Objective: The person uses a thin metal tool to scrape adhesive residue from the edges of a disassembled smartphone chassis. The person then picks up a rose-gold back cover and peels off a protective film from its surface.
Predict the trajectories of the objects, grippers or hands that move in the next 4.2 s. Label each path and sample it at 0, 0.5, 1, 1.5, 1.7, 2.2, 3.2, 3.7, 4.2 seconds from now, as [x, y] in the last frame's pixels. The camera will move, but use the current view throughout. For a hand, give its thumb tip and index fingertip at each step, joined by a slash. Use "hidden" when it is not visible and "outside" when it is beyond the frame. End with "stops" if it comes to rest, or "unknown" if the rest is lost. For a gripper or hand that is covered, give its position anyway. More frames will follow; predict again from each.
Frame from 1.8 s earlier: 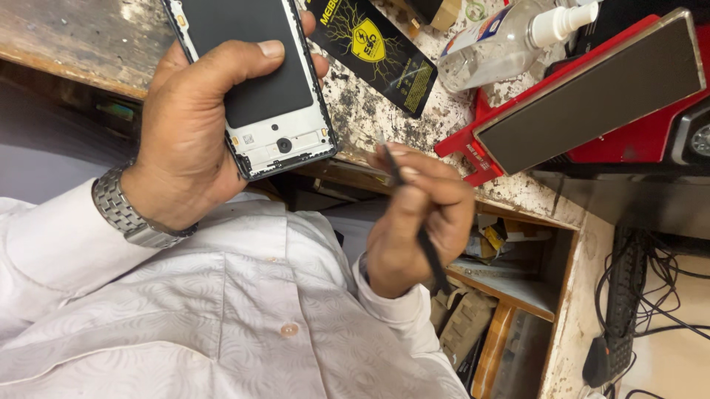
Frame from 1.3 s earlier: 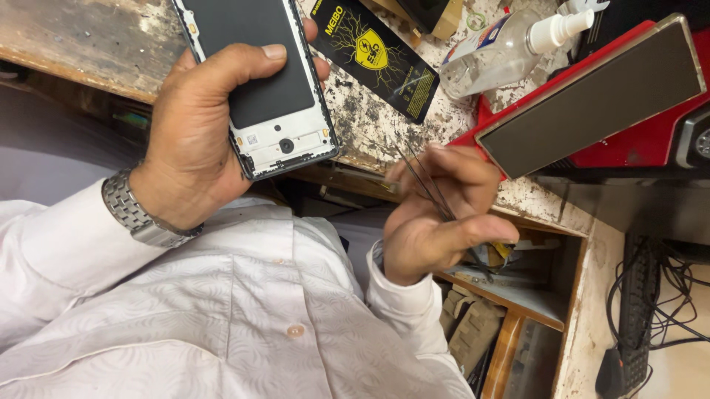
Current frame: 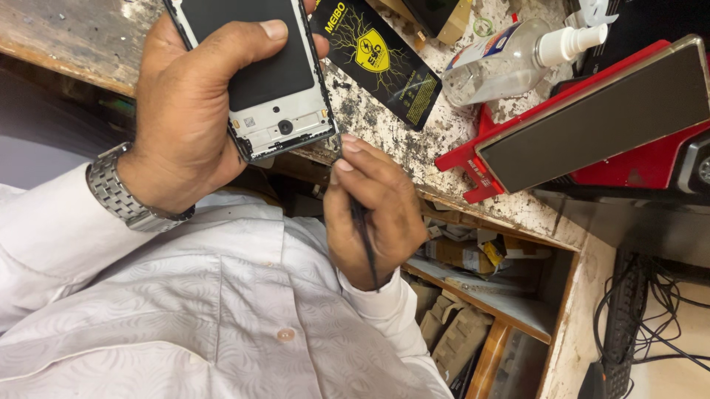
black metal tweezers: [357, 216] [347, 218] [352, 220] [354, 222] [349, 214] [359, 216] [345, 217] [357, 208] [400, 173]
left hand: [270, 29]/[289, 4] [277, 28]/[293, 12] [278, 26]/[293, 12] [276, 28]/[292, 17] [280, 31]/[293, 15] [278, 33]/[294, 7] [280, 36]/[299, 8] [275, 37]/[296, 8] [271, 44]/[298, 14]
right hand: [337, 168]/[342, 165] [328, 161]/[332, 160] [330, 164]/[333, 163] [329, 164]/[334, 166] [329, 162]/[333, 161] [330, 162]/[338, 159] [325, 159]/[331, 154] [332, 159]/[340, 155] [367, 134]/[367, 123]

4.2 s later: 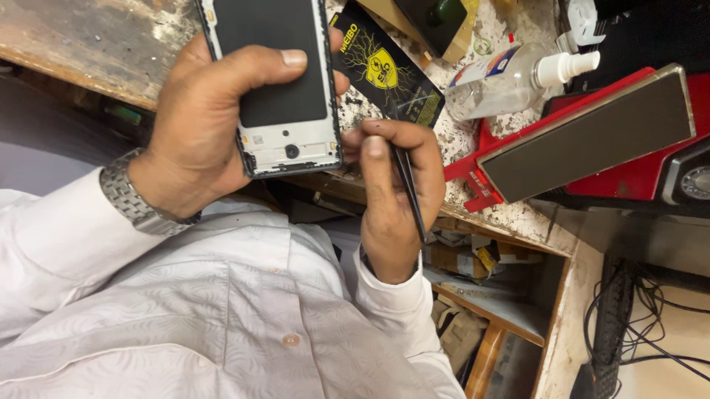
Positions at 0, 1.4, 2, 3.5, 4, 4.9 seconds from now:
smartphone chassis: [273, 61] [275, 54] [271, 59] [282, 63] [277, 52] [262, 52]
black metal tweezers: [406, 180] [380, 162] [424, 166] [399, 163] [426, 159] [380, 205]
left hand: [291, 60]/[316, 32] [302, 58]/[319, 31] [297, 59]/[314, 29] [317, 76]/[331, 55] [293, 51]/[316, 24] [281, 54]/[304, 18]
right hand: [375, 143]/[376, 133] [348, 120]/[364, 128] [396, 128]/[413, 143] [375, 125]/[390, 134] [396, 143]/[421, 141] [362, 174]/[385, 175]

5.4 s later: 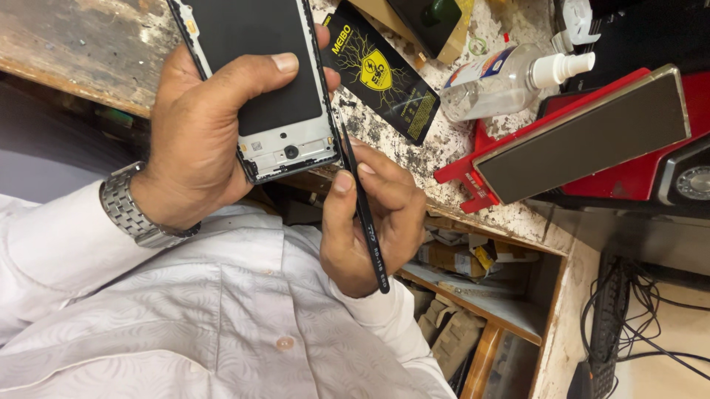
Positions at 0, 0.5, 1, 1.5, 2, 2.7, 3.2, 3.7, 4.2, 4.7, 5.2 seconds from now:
smartphone chassis: [257, 64] [258, 66] [260, 68] [263, 67] [264, 65] [255, 60] [257, 59] [267, 64] [261, 63] [282, 67] [287, 63]
black metal tweezers: [363, 207] [366, 210] [369, 211] [365, 202] [393, 174] [359, 155] [395, 133] [396, 133] [397, 143] [368, 139] [360, 132]
left hand: [281, 64]/[298, 31] [284, 67]/[301, 31] [284, 70]/[298, 33] [284, 66]/[302, 30] [294, 76]/[311, 48] [287, 74]/[303, 35] [290, 73]/[307, 37] [297, 78]/[314, 50] [286, 73]/[302, 39] [317, 91]/[332, 77] [314, 90]/[326, 79]
right hand: [343, 179]/[370, 177] [346, 181]/[371, 179] [351, 180]/[373, 180] [343, 179]/[369, 177] [378, 133]/[371, 122] [353, 119]/[359, 128] [342, 120]/[373, 110] [341, 109]/[378, 121] [343, 134]/[379, 126] [351, 137]/[356, 129] [346, 133]/[351, 121]

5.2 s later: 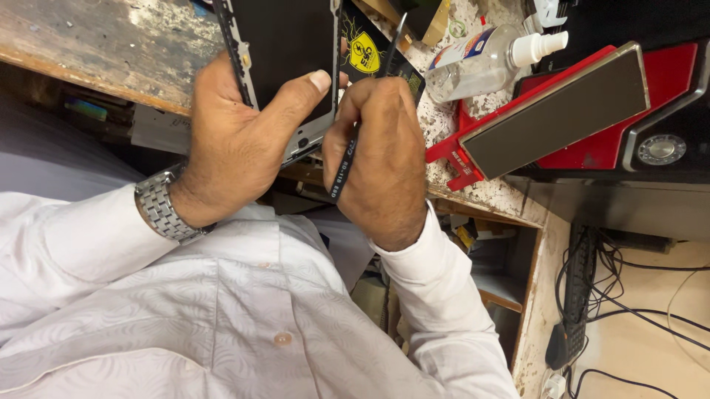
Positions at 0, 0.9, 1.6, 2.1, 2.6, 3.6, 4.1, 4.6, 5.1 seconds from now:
smartphone chassis: [286, 53] [256, 57] [253, 55] [260, 56] [261, 57] [258, 59] [260, 59] [255, 58] [260, 64]
black metal tweezers: [359, 120] [451, 164] [420, 175] [395, 127] [392, 129] [395, 134] [393, 131] [420, 151] [381, 153]
left hand: [314, 80]/[325, 69] [274, 59]/[295, 21] [275, 64]/[295, 26] [295, 75]/[312, 43] [287, 72]/[304, 37] [285, 67]/[300, 30] [284, 63]/[302, 30] [274, 57]/[293, 19] [270, 51]/[291, 19]
right hand: [345, 122]/[351, 110] [424, 135]/[444, 150] [369, 134]/[386, 131] [331, 101]/[364, 99] [331, 117]/[365, 100] [330, 107]/[367, 111] [332, 104]/[366, 107] [363, 117]/[394, 126] [335, 120]/[366, 116]

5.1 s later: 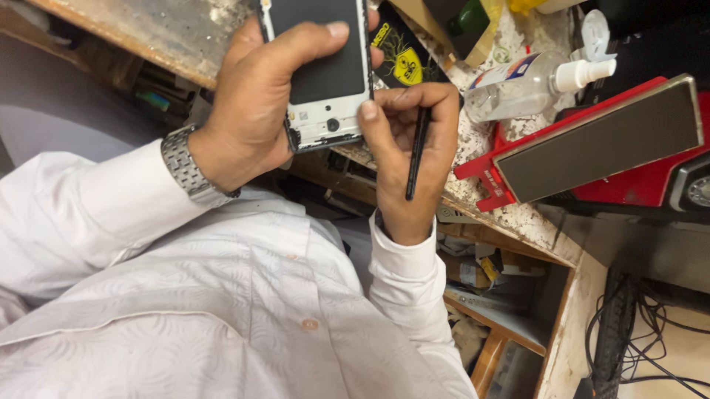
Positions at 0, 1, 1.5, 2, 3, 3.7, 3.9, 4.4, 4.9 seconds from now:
smartphone chassis: [319, 42] [307, 43] outside outside [359, 10] [384, 65] [410, 67] [421, 47] [421, 47]
black metal tweezers: [422, 131] [326, 212] [437, 141] [429, 130] [441, 132] [441, 132] [441, 132] hidden hidden
phone panel with rose-gold back and black front: [457, 22] [457, 22] [457, 22] [457, 22] outside [546, 73] [541, 59] [480, 88] [386, 79]
left hand: [331, 30]/[353, 5] outside/[332, 11] outside outside outside [388, 76]/outside [413, 72]/outside [424, 39]/[403, 25] outside/[423, 32]
right hand: [377, 106]/[407, 105] [297, 180]/[311, 184] [413, 107]/[419, 111] [435, 119]/[436, 90] [563, 35]/outside [584, 144]/[511, 79] [569, 135]/[506, 78] [538, 124]/[470, 80] [456, 106]/[391, 87]

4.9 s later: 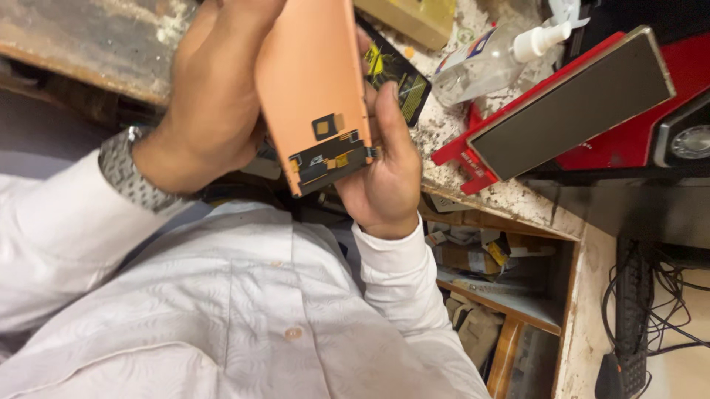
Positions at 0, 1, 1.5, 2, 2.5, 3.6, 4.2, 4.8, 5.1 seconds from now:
phone panel with rose-gold back and black front: [314, 83] [258, 77] [245, 75] [256, 80] [266, 80] [285, 101] [286, 104] [298, 80] [296, 80]
left hand: outside/[330, 29] [172, 15]/[287, 35] [152, 17]/[288, 51] [268, 48]/[300, 39] [280, 54]/[307, 41] [300, 85]/[317, 81] [305, 85]/[312, 100] [323, 85]/[334, 79] [318, 93]/[322, 97]
right hand: [395, 97]/[327, 90] [334, 106]/[333, 121] [320, 85]/[324, 120] [333, 93]/[334, 110] [343, 118]/[339, 113] [344, 78]/[353, 79] [371, 67]/[372, 77] [356, 80]/[360, 77] [352, 83]/[357, 75]

